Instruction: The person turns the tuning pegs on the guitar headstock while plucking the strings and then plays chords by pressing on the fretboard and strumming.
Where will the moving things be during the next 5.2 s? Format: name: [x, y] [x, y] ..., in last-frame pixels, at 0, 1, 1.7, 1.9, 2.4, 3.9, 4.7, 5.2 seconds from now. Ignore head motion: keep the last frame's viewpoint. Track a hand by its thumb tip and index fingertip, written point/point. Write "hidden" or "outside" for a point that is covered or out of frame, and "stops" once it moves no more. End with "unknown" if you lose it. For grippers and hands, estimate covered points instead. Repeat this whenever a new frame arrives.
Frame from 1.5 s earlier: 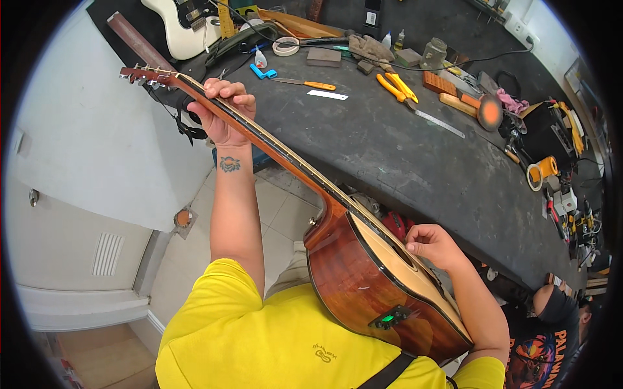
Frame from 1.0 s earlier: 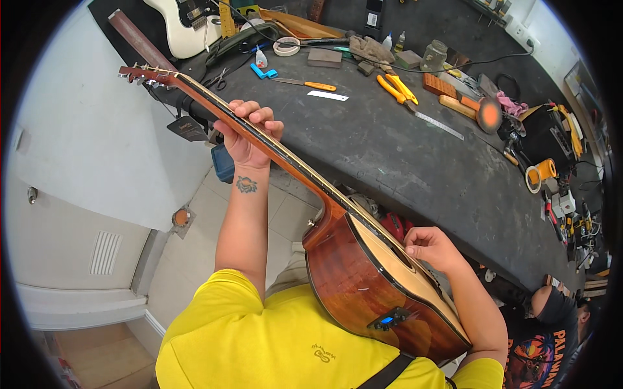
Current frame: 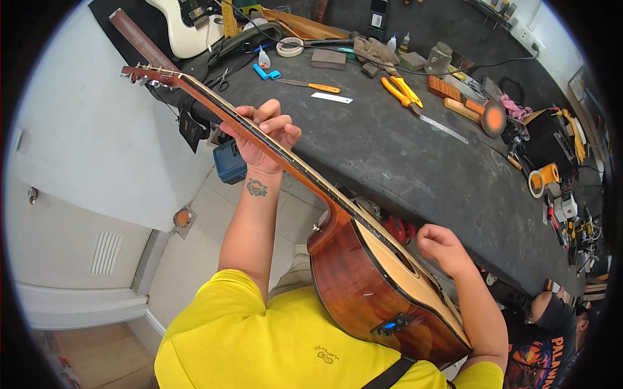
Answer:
left hand: [219, 127]/[233, 108] [188, 75]/[196, 83] [199, 79]/[200, 65] [192, 83]/[196, 71] [200, 110]/[209, 88] [198, 73]/[199, 74] [192, 76]/[198, 81] [190, 76]/[201, 80]

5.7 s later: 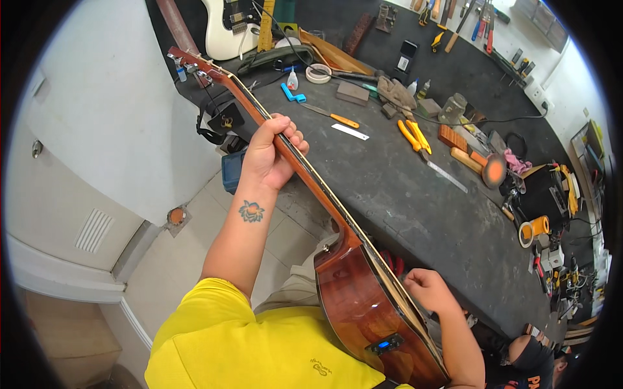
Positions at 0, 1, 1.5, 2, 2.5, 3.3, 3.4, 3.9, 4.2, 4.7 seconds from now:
left hand: [284, 115]/[280, 125] [245, 77]/[241, 88] [243, 79]/[241, 90] [240, 80]/[240, 90] [239, 81]/[240, 90] [236, 81]/[237, 92] [225, 88]/[239, 89] [253, 144]/[271, 127] stops
right hand: [409, 283]/[411, 283] [405, 274]/[406, 277] [403, 281]/[407, 284] [405, 279]/[407, 284] [409, 279]/[412, 285] [409, 279]/[410, 287] [405, 279]/[412, 288] [398, 280]/[401, 285] [421, 273]/[418, 286] [405, 274]/[403, 287]

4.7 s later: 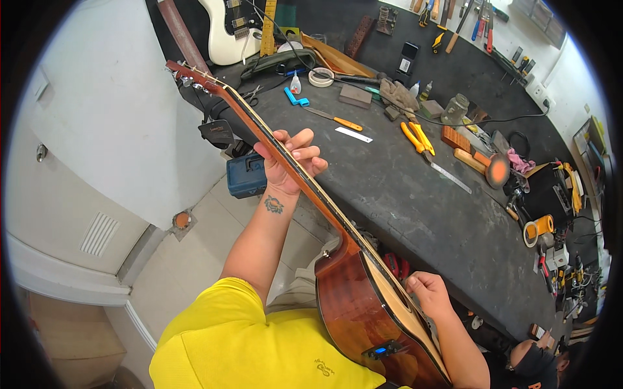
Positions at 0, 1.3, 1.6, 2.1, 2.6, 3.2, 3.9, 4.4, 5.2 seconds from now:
left hand: [256, 146]/[273, 134] [238, 121]/[253, 108] [246, 133]/[271, 125] [236, 123]/[254, 104] [237, 123]/[254, 106] [239, 124]/[252, 111] [237, 125]/[253, 109] [235, 124]/[252, 108] [242, 109]/[268, 116]
right hand: [410, 277]/[407, 289] [403, 283]/[406, 287] [406, 285]/[407, 287] [407, 279]/[407, 289] [402, 285]/[405, 290] [404, 281]/[410, 289] [405, 279]/[408, 290] [408, 276]/[411, 287] [403, 288]/[406, 288]

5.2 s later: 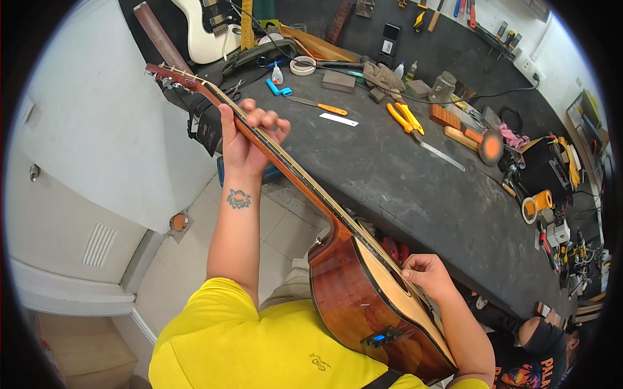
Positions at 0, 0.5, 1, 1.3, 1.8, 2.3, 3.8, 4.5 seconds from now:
left hand: [222, 104]/[249, 108] [226, 101]/[249, 100] [231, 102]/[265, 118] [226, 112]/[267, 122] [247, 131]/[288, 136] [209, 105]/[229, 95] [211, 86]/[224, 80] [212, 88]/[224, 86]
right hand: [401, 271]/[405, 271] [401, 269]/[404, 271] [401, 269]/[404, 272] [401, 269]/[404, 273] [404, 271]/[406, 272] [403, 272]/[406, 272] [410, 263]/[414, 271] [415, 266]/[415, 274]

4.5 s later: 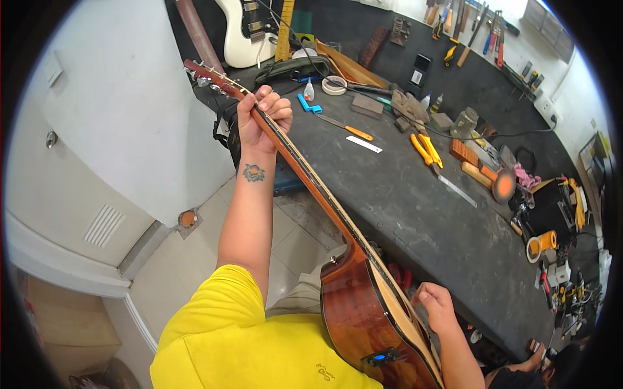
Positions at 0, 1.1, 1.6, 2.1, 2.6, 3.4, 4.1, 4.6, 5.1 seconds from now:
left hand: [249, 95]/[261, 94] [273, 155]/[287, 137] [273, 156]/[287, 138] [272, 155]/[285, 138] [273, 154]/[287, 136] [257, 131]/[269, 109] stops
right hand: [419, 294]/[418, 301] [422, 287]/[421, 297] [404, 295]/[411, 301] [411, 290]/[416, 297] [410, 292]/[415, 300] [413, 286]/[418, 301] [409, 291]/[413, 300] [418, 291]/[418, 299] [406, 296]/[417, 302]

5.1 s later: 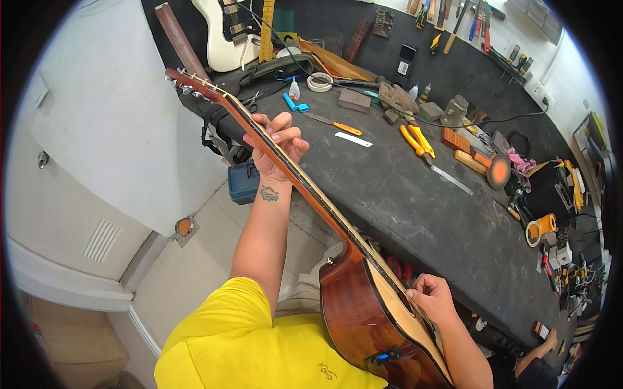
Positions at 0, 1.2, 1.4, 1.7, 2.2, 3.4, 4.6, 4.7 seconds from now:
left hand: [243, 137]/[251, 115] [232, 96]/[243, 94] [234, 95]/[239, 104] [236, 93]/[240, 105] unknown
right hand: [406, 290]/[418, 295] [408, 292]/[412, 293] [405, 287]/[410, 289] [412, 285]/[419, 286] [412, 283]/[411, 275] [413, 295]/[418, 293] [421, 289]/[423, 291] [405, 291]/[416, 294]

